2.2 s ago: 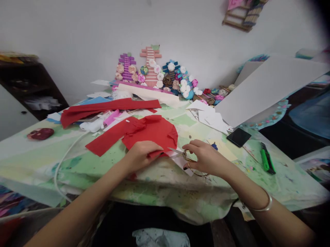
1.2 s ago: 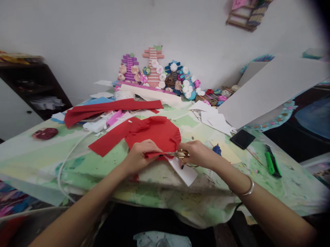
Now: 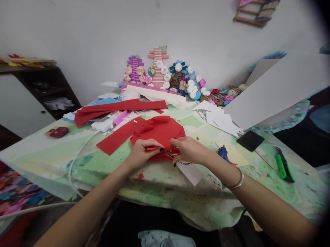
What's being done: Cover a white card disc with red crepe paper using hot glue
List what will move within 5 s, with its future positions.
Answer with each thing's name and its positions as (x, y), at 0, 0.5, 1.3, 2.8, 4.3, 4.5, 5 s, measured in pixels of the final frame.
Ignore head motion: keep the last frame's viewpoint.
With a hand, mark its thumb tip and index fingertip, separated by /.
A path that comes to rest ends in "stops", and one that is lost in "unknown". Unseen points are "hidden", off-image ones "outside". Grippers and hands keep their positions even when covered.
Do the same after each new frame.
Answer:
red crepe-covered card disc with white handle: (159, 136) (160, 136) (160, 135) (158, 138) (159, 139) (161, 136) (173, 131)
gold-handled scissors: (173, 155) (171, 156) (165, 156) (167, 141) (200, 141) stops
small red crepe paper offcut: hidden hidden hidden (126, 128) (83, 112) (113, 123) (124, 136)
left hand: (163, 149)/(164, 149) (162, 147)/(162, 147) (158, 142)/(159, 140) (132, 122)/(132, 119) (89, 113)/(85, 106) (113, 121)/(110, 113) (153, 151)/(164, 142)
right hand: (173, 160)/(175, 151) (167, 161)/(172, 149) (159, 163)/(160, 145) (165, 148)/(170, 140) (174, 172)/(181, 144) (183, 163)/(187, 140) (197, 164)/(201, 142)

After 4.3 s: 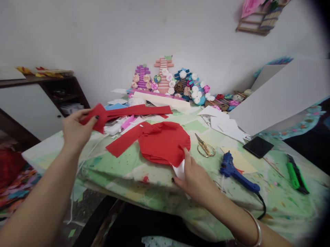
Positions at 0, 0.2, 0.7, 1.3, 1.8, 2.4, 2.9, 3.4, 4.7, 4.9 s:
red crepe-covered card disc with white handle: (164, 143) (166, 140) (178, 135) (180, 135) (172, 136) (172, 138) stops
blue hot glue gun: (233, 170) (233, 170) (233, 170) (233, 170) (233, 170) (233, 170) (233, 170) (234, 169) (200, 168) (204, 167)
small red crepe paper offcut: (97, 117) (122, 127) (132, 139) (156, 166) (156, 159) stops
left hand: (102, 118)/(98, 112) (122, 126)/(120, 118) (158, 155)/(169, 146) (167, 161)/(175, 155) (184, 160)/(184, 162) (179, 149)/(180, 150) (178, 155)/(181, 152) (178, 147)/(181, 148) (179, 147)/(178, 151) (179, 147)/(178, 152)
right hand: (179, 177)/(185, 149) (187, 168)/(191, 145) (201, 169)/(205, 147) (191, 169)/(193, 159) (183, 175)/(188, 161) (181, 176)/(186, 162) (183, 179)/(185, 165) (231, 174)/(237, 167) (197, 174)/(194, 185) (199, 173)/(197, 181)

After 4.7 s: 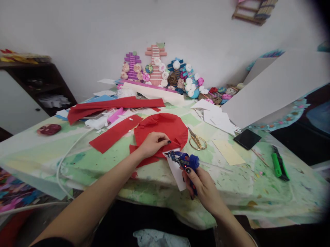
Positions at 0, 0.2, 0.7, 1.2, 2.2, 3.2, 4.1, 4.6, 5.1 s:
red crepe-covered card disc with white handle: (161, 134) (161, 133) (161, 133) (162, 133) (163, 135) (164, 136) (164, 134) (164, 129) (163, 96)
blue hot glue gun: (188, 163) (191, 161) (202, 159) (217, 158) (229, 158) (219, 164) (246, 150) (235, 155) (241, 161)
small red crepe paper offcut: (134, 151) (134, 151) (134, 151) (134, 151) (134, 151) (134, 151) (134, 151) (134, 151) (132, 137)
left hand: (170, 141)/(169, 145) (170, 141)/(169, 145) (170, 141)/(169, 146) (172, 152)/(171, 155) (175, 180)/(177, 158) (166, 166)/(170, 162) (166, 177)/(182, 162) (163, 150)/(174, 144) (127, 101)/(125, 100)
right hand: (187, 168)/(184, 178) (189, 167)/(188, 174) (200, 164)/(198, 173) (216, 163)/(208, 171) (229, 165)/(218, 170) (216, 171)/(209, 175) (239, 156)/(248, 154) (234, 160)/(240, 159) (211, 149)/(215, 139)

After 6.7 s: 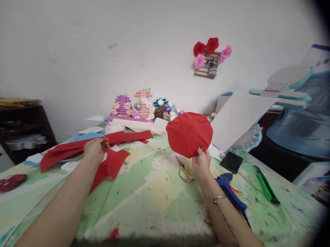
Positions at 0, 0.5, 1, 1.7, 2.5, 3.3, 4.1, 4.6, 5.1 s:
red crepe-covered card disc with white handle: (189, 134) (180, 133) (167, 144) (172, 147) (177, 143) (151, 137) (138, 137) hidden hidden
gold-handled scissors: (185, 171) (185, 171) (185, 171) (185, 171) (185, 171) (185, 171) (184, 170) (182, 160) (153, 177)
right hand: (199, 145)/(202, 142) (193, 144)/(195, 141) (187, 144)/(186, 142) (192, 145)/(192, 144) (198, 142)/(198, 142) (176, 155)/(173, 149) (186, 171)/(186, 168) (182, 161)/(183, 158) (150, 192)/(161, 167)

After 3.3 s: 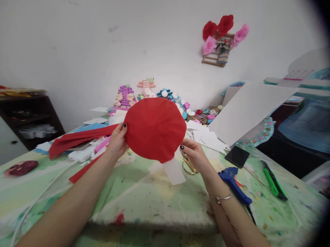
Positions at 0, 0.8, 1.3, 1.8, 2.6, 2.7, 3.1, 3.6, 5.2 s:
red crepe-covered card disc with white handle: (155, 129) (142, 128) hidden hidden (135, 141) (135, 141) (135, 141) hidden hidden
gold-handled scissors: (188, 164) (187, 163) (186, 153) (157, 170) (148, 165) (147, 165) (139, 165) (138, 168) (133, 170)
left hand: (129, 124)/(131, 122) (120, 124)/(119, 119) unknown
right hand: (180, 147)/(177, 142) (189, 163)/(189, 161) (186, 153)/(187, 151) (153, 184)/(165, 160) (148, 179)/(162, 163) (147, 179)/(162, 163) (142, 182)/(160, 163) (141, 188)/(159, 166) (139, 186)/(165, 169)

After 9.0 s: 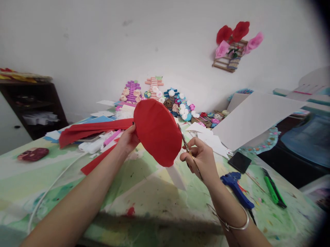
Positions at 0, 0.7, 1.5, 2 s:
gold-handled scissors: (189, 151) (192, 161) (191, 151) (192, 135)
right hand: (176, 152)/(188, 151) (179, 162)/(184, 164) (179, 151)/(181, 152) (180, 132)/(179, 136)

